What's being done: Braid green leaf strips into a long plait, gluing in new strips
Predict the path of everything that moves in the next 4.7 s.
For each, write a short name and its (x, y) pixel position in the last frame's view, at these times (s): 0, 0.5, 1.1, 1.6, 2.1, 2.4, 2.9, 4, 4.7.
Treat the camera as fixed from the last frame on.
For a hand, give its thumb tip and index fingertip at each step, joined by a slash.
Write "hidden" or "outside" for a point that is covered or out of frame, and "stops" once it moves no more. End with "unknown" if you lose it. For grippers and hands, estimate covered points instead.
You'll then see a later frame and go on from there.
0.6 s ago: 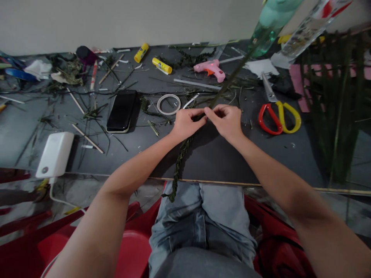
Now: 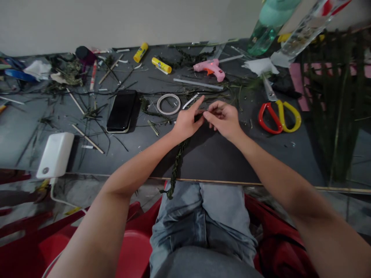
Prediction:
left hand: (202, 117)/(205, 96) (201, 111)/(207, 93) (202, 115)/(209, 104) (201, 112)/(208, 107) (204, 111)/(207, 101) (207, 109)/(208, 101) (207, 110)/(207, 100) (202, 104)/(199, 102) (200, 104)/(199, 103)
right hand: (201, 111)/(209, 114) (203, 111)/(206, 113) (205, 110)/(207, 111) (206, 106)/(208, 104) (205, 107)/(206, 109) (206, 106)/(206, 107) (206, 108)/(208, 104) (242, 83)/(256, 76) (232, 91)/(234, 80)

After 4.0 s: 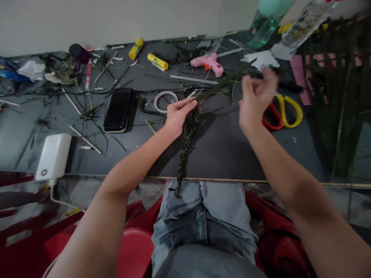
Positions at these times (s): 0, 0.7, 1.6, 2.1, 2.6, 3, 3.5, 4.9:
braided green leaf plait: (185, 147) (186, 145) (188, 148) (189, 148) (189, 149) (190, 148) (189, 148) (183, 156)
left hand: (199, 101)/(197, 99) (197, 101)/(196, 100) (203, 104)/(200, 100) (203, 104)/(200, 101) (200, 103)/(196, 101) (205, 105)/(200, 101) (205, 104)/(201, 100) (211, 120)/(210, 115)
right hand: (241, 78)/(255, 70) (230, 87)/(232, 74) (212, 96)/(208, 96) (207, 98)/(206, 99) (197, 106)/(201, 102) (204, 104)/(204, 102) (202, 105)/(202, 106) (215, 95)/(218, 96)

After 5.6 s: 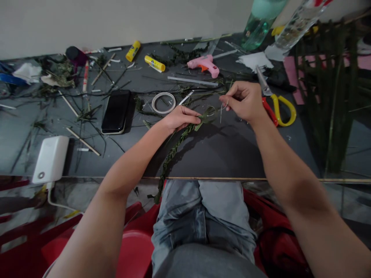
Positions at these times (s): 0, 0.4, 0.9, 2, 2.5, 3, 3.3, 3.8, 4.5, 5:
braided green leaf plait: (173, 151) (174, 152) (175, 148) (170, 145) (170, 145) (179, 151) (181, 150) (181, 153) stops
left hand: (202, 121)/(202, 118) (202, 115)/(203, 111) (197, 106)/(197, 102) (187, 102)/(190, 98) (192, 103)/(193, 99) (203, 112)/(203, 110) (204, 113)/(205, 110) (206, 114)/(206, 113) (210, 127)/(208, 129) (212, 129)/(208, 130)
right hand: (215, 98)/(227, 100) (216, 86)/(224, 100) (209, 93)/(208, 97) (220, 111)/(228, 117) (243, 85)/(245, 102) (217, 109)/(215, 89) (221, 107)/(214, 94) (219, 103)/(215, 90) (221, 107)/(209, 100) (223, 112)/(213, 99)

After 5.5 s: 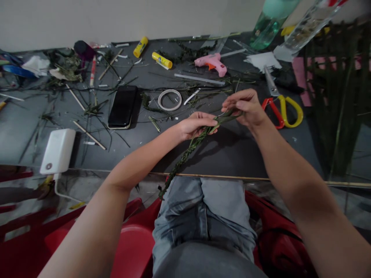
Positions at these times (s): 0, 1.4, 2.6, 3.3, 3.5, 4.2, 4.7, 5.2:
braided green leaf plait: (189, 151) (181, 145) (189, 148) stops
left hand: (219, 124)/(217, 126) (209, 113)/(207, 111) (211, 109)/(210, 103) (210, 107)/(210, 102) (207, 105)/(207, 100) (207, 107)/(207, 100) (209, 106)/(207, 102) (210, 103)/(207, 103)
right hand: (233, 101)/(224, 97) (222, 111)/(221, 87) (211, 105)/(212, 101) (207, 110)/(211, 107) (207, 106)/(207, 103) (210, 111)/(212, 117) (218, 97)/(212, 88) (206, 105)/(209, 107)

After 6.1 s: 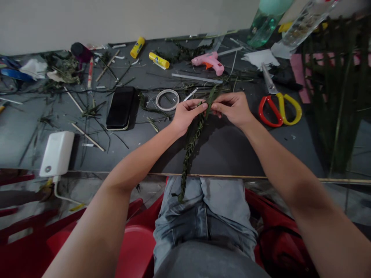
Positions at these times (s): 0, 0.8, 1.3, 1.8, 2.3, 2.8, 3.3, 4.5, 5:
braided green leaf plait: (191, 147) (190, 148) (190, 149) (191, 152) (190, 152) (194, 154) (197, 154) (202, 152) (202, 153)
left hand: (210, 103)/(207, 104) (206, 104)/(204, 102) (209, 105)/(207, 106) (205, 107)/(204, 99) (198, 106)/(199, 98) (206, 108)/(208, 103) (210, 109)/(202, 87) (209, 109)/(203, 87) (210, 107)/(205, 89)
right hand: (206, 105)/(211, 108) (203, 104)/(208, 105) (210, 99)/(209, 95) (219, 89)/(216, 87) (211, 95)/(212, 97) (210, 96)/(207, 89) (208, 97)/(206, 93) (212, 96)/(205, 91) (208, 95)/(203, 89)

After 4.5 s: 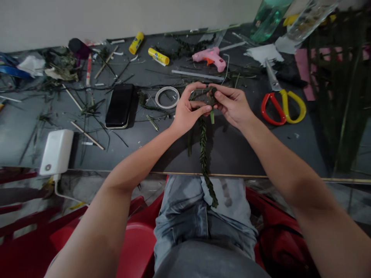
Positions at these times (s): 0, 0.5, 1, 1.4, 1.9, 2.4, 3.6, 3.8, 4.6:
braided green leaf plait: (203, 151) (203, 152) (203, 156) (205, 156) (208, 155) (209, 154) (206, 152) (211, 146) (212, 143)
left hand: (210, 107)/(204, 84) (211, 105)/(206, 86) (212, 107)/(205, 92) (214, 110)/(204, 93) (214, 111)/(209, 96) (215, 112)/(208, 98) (208, 99)/(204, 83) (212, 111)/(209, 88) (205, 100)/(203, 93)
right hand: (213, 93)/(206, 88) (209, 93)/(204, 86) (206, 102)/(199, 90) (210, 95)/(195, 97) (209, 98)/(194, 94) (216, 89)/(201, 95) (200, 101)/(204, 93) (207, 95)/(210, 88) (202, 102)/(207, 95)

